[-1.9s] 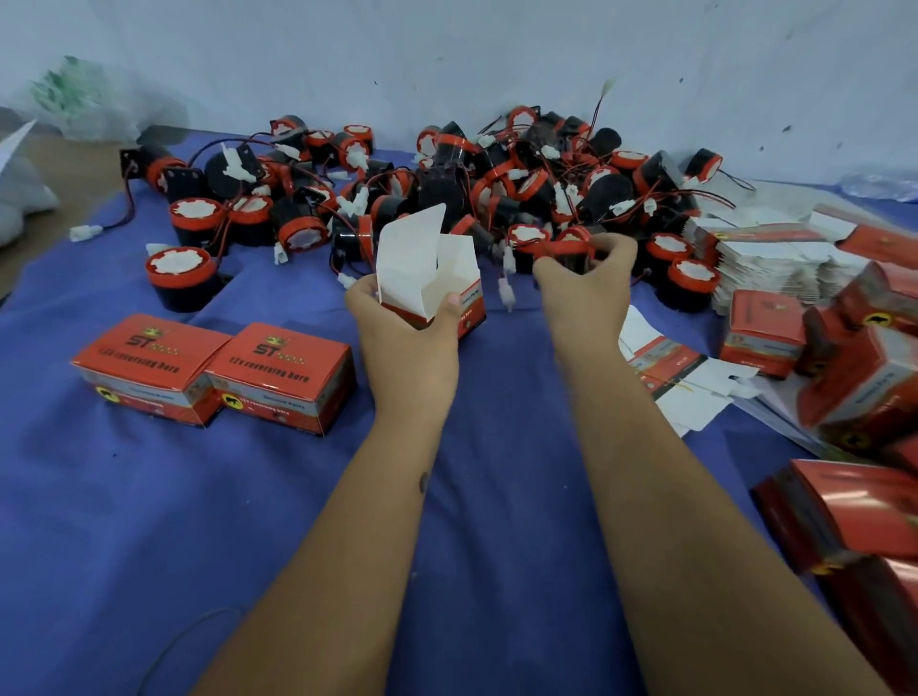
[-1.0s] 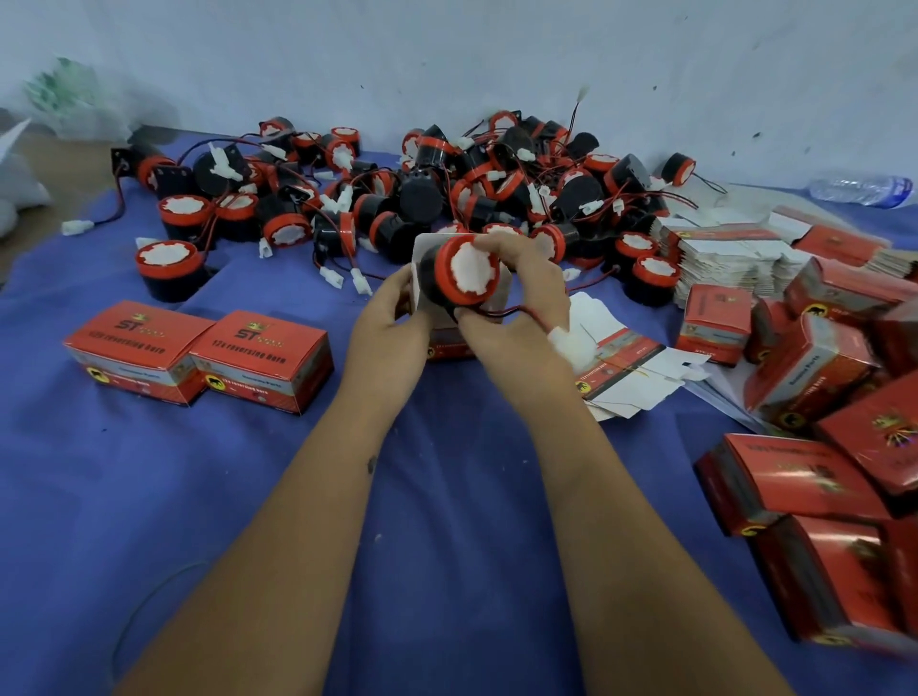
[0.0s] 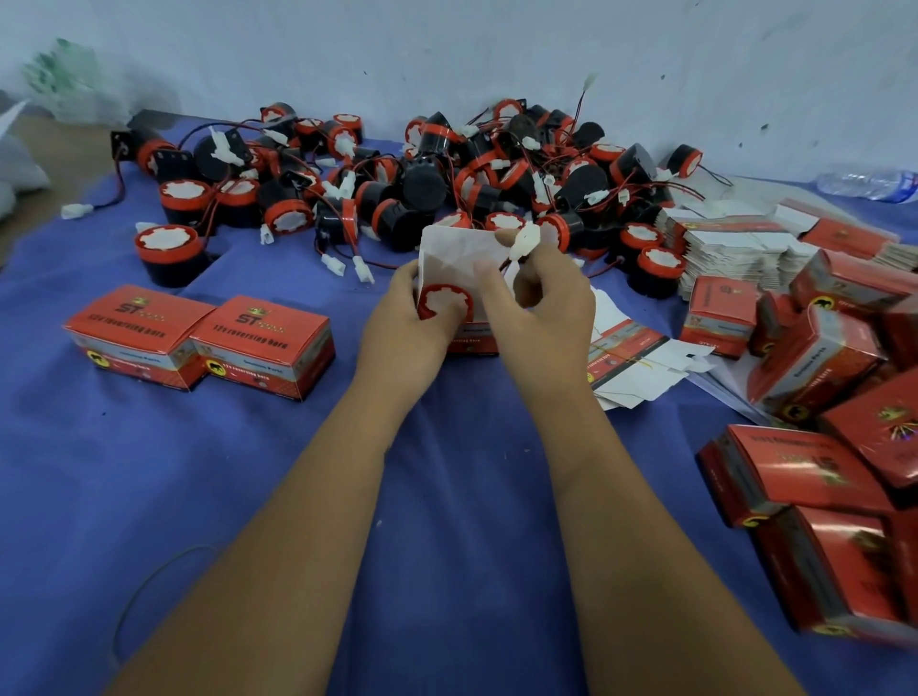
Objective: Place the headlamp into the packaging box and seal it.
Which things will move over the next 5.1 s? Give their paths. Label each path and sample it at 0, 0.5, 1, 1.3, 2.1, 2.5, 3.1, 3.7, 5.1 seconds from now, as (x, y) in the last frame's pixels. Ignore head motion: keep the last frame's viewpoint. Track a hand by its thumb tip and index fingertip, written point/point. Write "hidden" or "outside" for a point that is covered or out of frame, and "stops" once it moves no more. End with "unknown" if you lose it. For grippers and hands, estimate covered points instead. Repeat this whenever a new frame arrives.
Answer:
red cardboard horn box: (462, 307) (463, 309) (455, 306) (453, 306) (461, 308) (460, 324) (461, 322) (458, 327) (456, 313)
left hand: (459, 294)/(440, 259) (454, 294)/(444, 260) (455, 298)/(446, 261) (450, 282)/(457, 262) (438, 300)/(439, 242) (431, 302)/(452, 289) (447, 329)/(447, 282) (444, 301)/(454, 276) (411, 330)/(454, 279)
right hand: (487, 260)/(484, 266) (490, 255)/(476, 248) (482, 292)/(482, 293) (481, 287)/(475, 295) (479, 294)/(483, 262) (510, 321)/(469, 290) (471, 329)/(467, 286) (479, 304)/(473, 279) (485, 315)/(475, 275)

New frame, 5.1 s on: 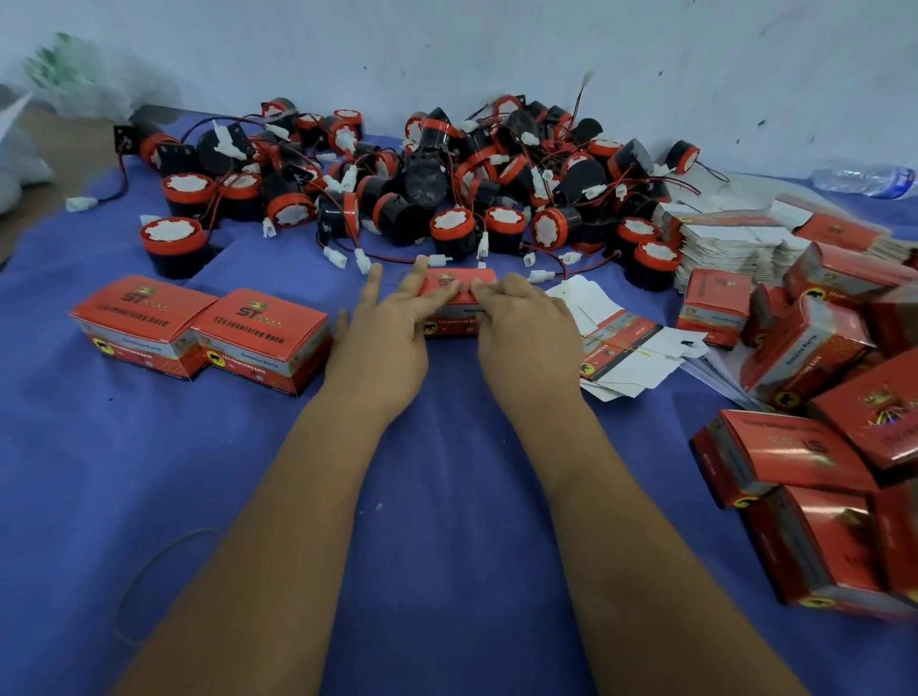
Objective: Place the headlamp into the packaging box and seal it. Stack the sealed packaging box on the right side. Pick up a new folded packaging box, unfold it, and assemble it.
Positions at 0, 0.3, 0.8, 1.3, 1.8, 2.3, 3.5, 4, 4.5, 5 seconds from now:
red cardboard horn box: (456, 301) (461, 291) (263, 277) stops
red cardboard horn box: (617, 340) (617, 340) (640, 330) (541, 331) (536, 332) (506, 284) (557, 259) (496, 257) (396, 229) (445, 275)
red cardboard horn box: (625, 354) (625, 354) (655, 345) (526, 341) (522, 339) (499, 295) (560, 263) (505, 267) (407, 241) (433, 287)
left hand: (412, 321)/(454, 271) (440, 298)/(450, 259) (415, 289)/(362, 239) (468, 337)/(421, 310) (495, 349)/(462, 326) (476, 323)/(472, 280) (470, 302)/(484, 259) (438, 272)/(468, 292) (334, 250)/(356, 241) (401, 259)/(393, 260)
right hand: (484, 306)/(475, 267) (484, 320)/(470, 279) (546, 335)/(568, 318) (534, 338)/(549, 345) (539, 341)/(549, 326) (517, 281)/(517, 284) (492, 248)/(472, 228) (435, 347)/(422, 348) (517, 318)/(535, 343) (503, 330)/(492, 250)

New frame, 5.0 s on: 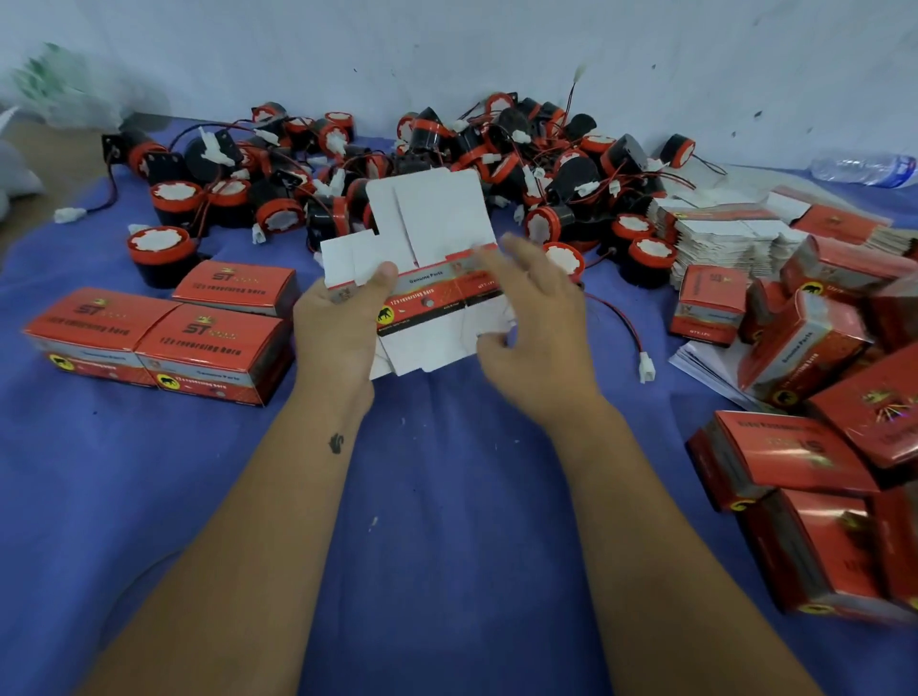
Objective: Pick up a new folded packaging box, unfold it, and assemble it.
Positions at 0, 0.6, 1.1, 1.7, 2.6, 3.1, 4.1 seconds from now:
red cardboard horn box: (427, 280) (583, 206) (425, 290) (493, 296) (468, 297) (471, 301) (469, 309)
red cardboard horn box: (410, 294) (458, 337) stops
left hand: (388, 263)/(381, 264) (413, 292)/(401, 228) (477, 282)/(390, 182) (493, 340)/(491, 242) (376, 225)/(435, 229) (432, 265)/(443, 223) (447, 265)/(459, 241)
right hand: (494, 332)/(481, 252) (605, 263)/(591, 260) (469, 309)/(458, 305) (562, 281)/(565, 273) (496, 272)/(491, 246) (525, 252)/(481, 236) (482, 285)/(480, 272)

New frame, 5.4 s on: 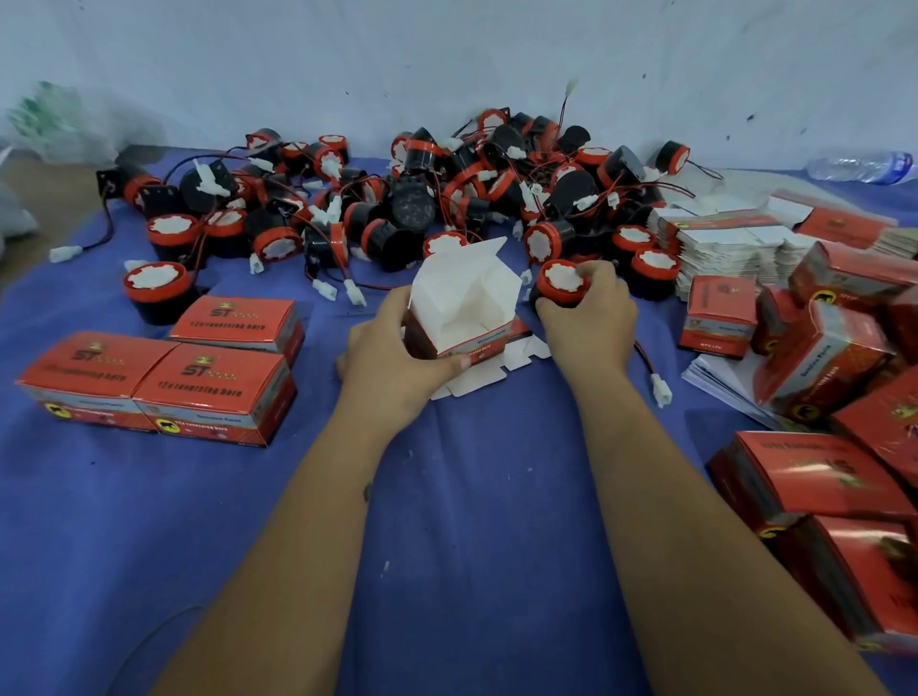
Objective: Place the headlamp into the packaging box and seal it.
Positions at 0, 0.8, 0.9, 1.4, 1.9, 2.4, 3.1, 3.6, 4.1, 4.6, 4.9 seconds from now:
red cardboard horn box: (463, 313) (444, 314) (446, 314) (445, 308) (427, 305) (450, 313) (460, 320) (476, 329) (466, 328) stops
black and red wired horn: (562, 286) (463, 308) (461, 308) (447, 323) (422, 314) (443, 317) (452, 328) (463, 334) (456, 328) stops
left hand: (480, 355)/(434, 291) (459, 354)/(430, 311) (468, 353)/(433, 307) (446, 358)/(431, 308) (444, 330)/(399, 300) (480, 347)/(428, 306) (484, 359)/(449, 311) (474, 378)/(455, 311) (465, 352)/(445, 291) (415, 304)/(440, 289) (417, 297)/(439, 280)
right hand: (537, 293)/(573, 268) (462, 343)/(468, 272) (477, 342)/(469, 276) (431, 328)/(429, 299) (443, 331)/(452, 353) (585, 277)/(570, 294) (476, 303)/(457, 314) (516, 281)/(510, 260) (498, 306)/(490, 297) (480, 315)/(474, 308) (521, 290)/(500, 260)

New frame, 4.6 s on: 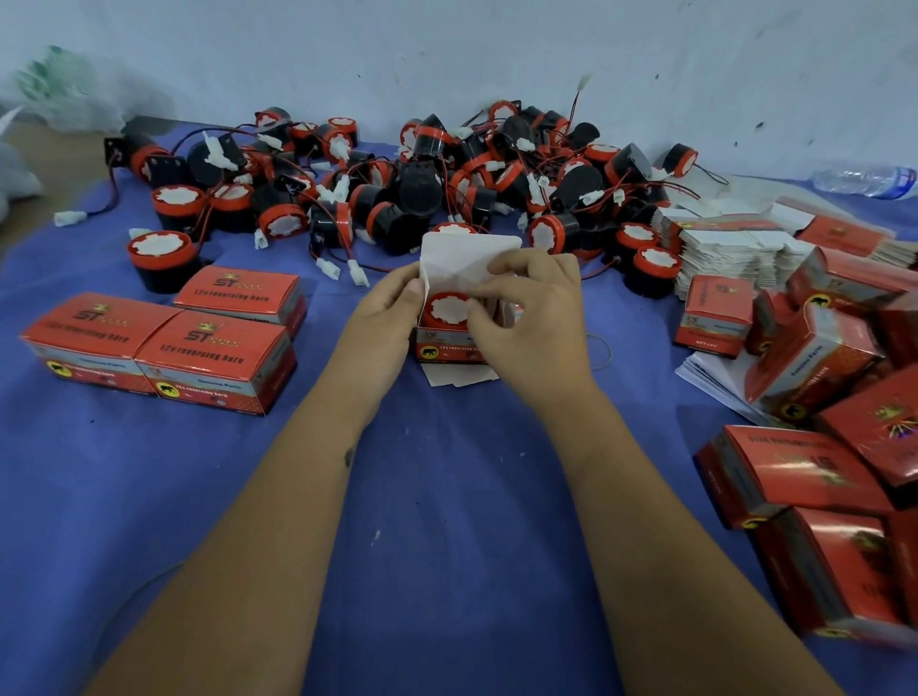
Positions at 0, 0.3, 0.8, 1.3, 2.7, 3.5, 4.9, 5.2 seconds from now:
red cardboard horn box: (462, 316) (466, 314) (461, 318) (465, 317) (456, 334) (453, 338) (446, 319) (443, 319)
left hand: (418, 285)/(444, 271) (420, 278)/(443, 263) (418, 271)/(447, 256) (443, 299)/(449, 260) (435, 311)/(445, 279) (425, 337)/(448, 301) (420, 325)/(425, 321) (419, 323)/(430, 324)
right hand: (481, 299)/(475, 293) (523, 277)/(504, 246) (492, 305)/(452, 303) (494, 304)/(516, 241) (467, 306)/(468, 285) (475, 323)/(458, 300) (458, 324)/(459, 324) (462, 326)/(459, 328)

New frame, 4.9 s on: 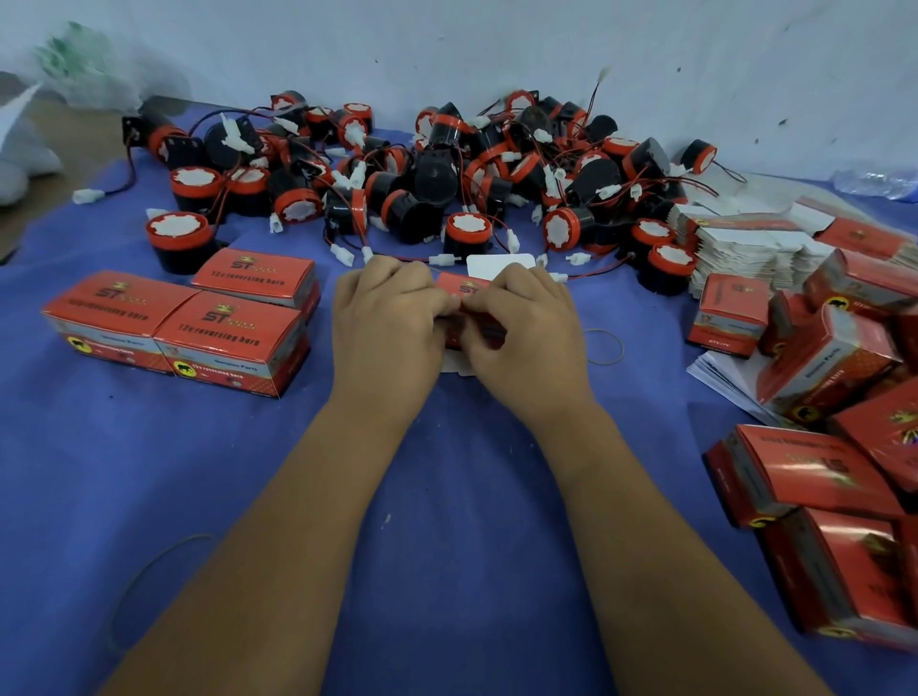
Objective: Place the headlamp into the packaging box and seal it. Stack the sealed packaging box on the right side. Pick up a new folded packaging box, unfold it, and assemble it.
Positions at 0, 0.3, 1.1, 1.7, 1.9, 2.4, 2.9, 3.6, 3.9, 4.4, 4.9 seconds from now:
red cardboard horn box: (462, 309) (459, 308) (483, 312) (310, 304) (342, 294) stops
red cardboard horn box: (491, 273) (491, 273) (515, 301) (494, 268) (475, 247) (475, 291) (516, 290) (491, 303) (496, 302) (494, 320) (491, 317)
left hand: (434, 315)/(439, 311) (433, 312)/(444, 314) (475, 356)/(476, 293) (408, 283)/(407, 248) (483, 275)/(413, 184) (499, 280)/(475, 221) (528, 301)/(507, 249) (462, 256)/(456, 246) (471, 281)/(478, 239) (460, 274)/(494, 276) (469, 296)/(486, 249)
right hand: (472, 315)/(473, 315) (476, 317)/(472, 319) (526, 344)/(512, 317) (546, 297)/(536, 295) (529, 302)/(518, 303) (489, 323)/(497, 356) (586, 269)/(566, 266) (528, 301)/(514, 258) (522, 288)/(514, 245) (521, 290)/(505, 275) (501, 310)/(507, 273)

